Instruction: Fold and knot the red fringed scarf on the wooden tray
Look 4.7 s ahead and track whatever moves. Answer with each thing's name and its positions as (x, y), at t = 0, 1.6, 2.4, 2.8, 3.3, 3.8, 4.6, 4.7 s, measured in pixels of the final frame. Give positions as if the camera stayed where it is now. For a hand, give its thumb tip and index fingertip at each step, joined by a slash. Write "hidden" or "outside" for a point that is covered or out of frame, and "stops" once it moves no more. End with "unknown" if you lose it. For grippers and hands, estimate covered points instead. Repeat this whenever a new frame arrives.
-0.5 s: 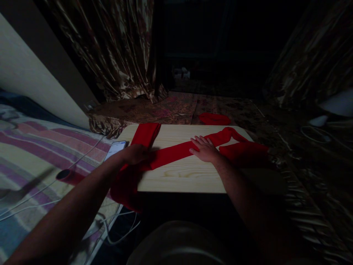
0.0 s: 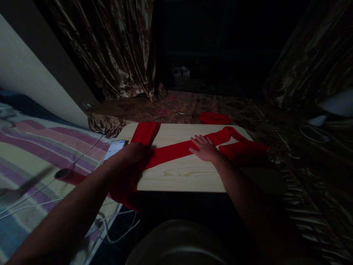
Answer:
red fringed scarf: (183, 149) (181, 150) (190, 146) (199, 143) (204, 141) (203, 129) (202, 132) (201, 137)
left hand: (149, 153)/(144, 155) (140, 151)/(133, 155) (190, 162)/(186, 150) (190, 163)/(189, 150) (190, 163)/(188, 150) (212, 147)/(212, 139) (188, 124)/(191, 125) (193, 125)/(197, 128)

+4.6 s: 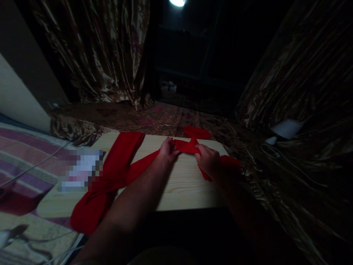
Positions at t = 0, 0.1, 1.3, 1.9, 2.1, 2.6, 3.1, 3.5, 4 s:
red fringed scarf: (186, 146) (185, 151) (176, 147) (174, 146) (174, 146) (176, 149) (175, 149) (178, 150) (179, 146)
right hand: (198, 152)/(195, 147) (197, 153)/(194, 149) (189, 152)/(187, 151) (150, 183)/(145, 176) (159, 180)/(162, 178) (165, 192)/(162, 173) (182, 180)/(179, 178) (192, 165)/(188, 164) (205, 151)/(201, 151)

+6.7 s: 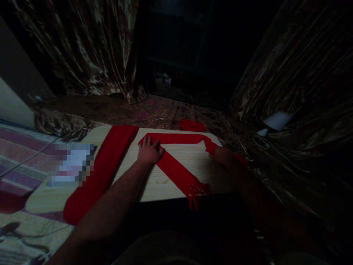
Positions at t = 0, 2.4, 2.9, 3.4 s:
left hand: (163, 148)/(158, 139) (186, 205)/(193, 181) (194, 193)/(194, 177) (186, 175)/(190, 170)
right hand: (210, 154)/(215, 151) (211, 155)/(215, 150) (210, 157)/(211, 151) (216, 149)/(216, 146)

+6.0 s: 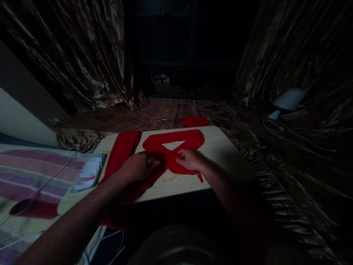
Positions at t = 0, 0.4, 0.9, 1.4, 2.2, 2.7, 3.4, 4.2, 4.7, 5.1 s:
left hand: (159, 163)/(156, 161) (175, 170)/(171, 157) (185, 161)/(181, 151) (185, 160)/(182, 153) (185, 159)/(181, 152) (185, 160)/(181, 152) (164, 153)/(164, 151) (164, 145)/(162, 140) (171, 154)/(171, 150) (172, 159)/(172, 151)
right hand: (176, 159)/(176, 156) (187, 150)/(189, 151) (201, 138)/(199, 139) (203, 138)/(202, 139) (207, 136)/(205, 135) (205, 136)/(202, 132) (183, 145)/(182, 147) (169, 162)/(176, 155) (175, 158)/(179, 155) (173, 162)/(174, 153)

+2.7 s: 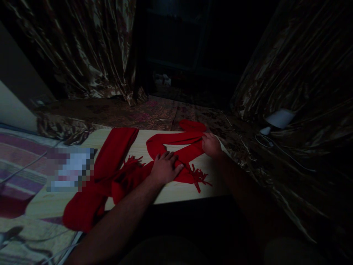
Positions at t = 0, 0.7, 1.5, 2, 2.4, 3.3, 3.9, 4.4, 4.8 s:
left hand: (183, 165)/(178, 156) (161, 155)/(160, 153) (161, 146)/(158, 141) (167, 157)/(168, 153) (168, 163)/(169, 154) (167, 160)/(167, 153) (162, 166)/(154, 163) (155, 152)/(152, 154) (157, 167)/(150, 163)
right hand: (203, 142)/(201, 138) (182, 150)/(180, 151) (165, 166)/(172, 159) (172, 162)/(176, 159) (169, 166)/(171, 157) (179, 174)/(173, 165) (175, 166)/(177, 163) (178, 152)/(176, 146) (182, 167)/(178, 162)

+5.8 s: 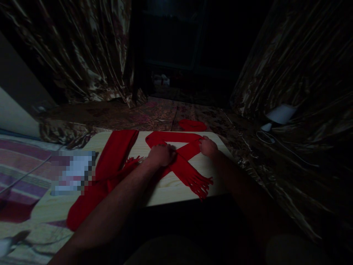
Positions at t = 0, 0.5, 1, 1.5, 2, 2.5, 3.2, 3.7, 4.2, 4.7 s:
left hand: (176, 153)/(170, 148) (168, 149)/(159, 140) (168, 148)/(157, 139) (167, 149)/(157, 139) (168, 149)/(157, 139) (167, 148)/(159, 139) (171, 144)/(161, 141) (170, 144)/(162, 140) (169, 143)/(158, 142) (170, 143)/(158, 142)
right hand: (200, 145)/(199, 144) (203, 145)/(202, 144) (205, 146)/(204, 144) (178, 159)/(176, 150) (187, 149)/(186, 146) (191, 147)/(194, 144) (187, 144)/(194, 145) (193, 142)/(196, 142) (192, 141)/(195, 146) unknown

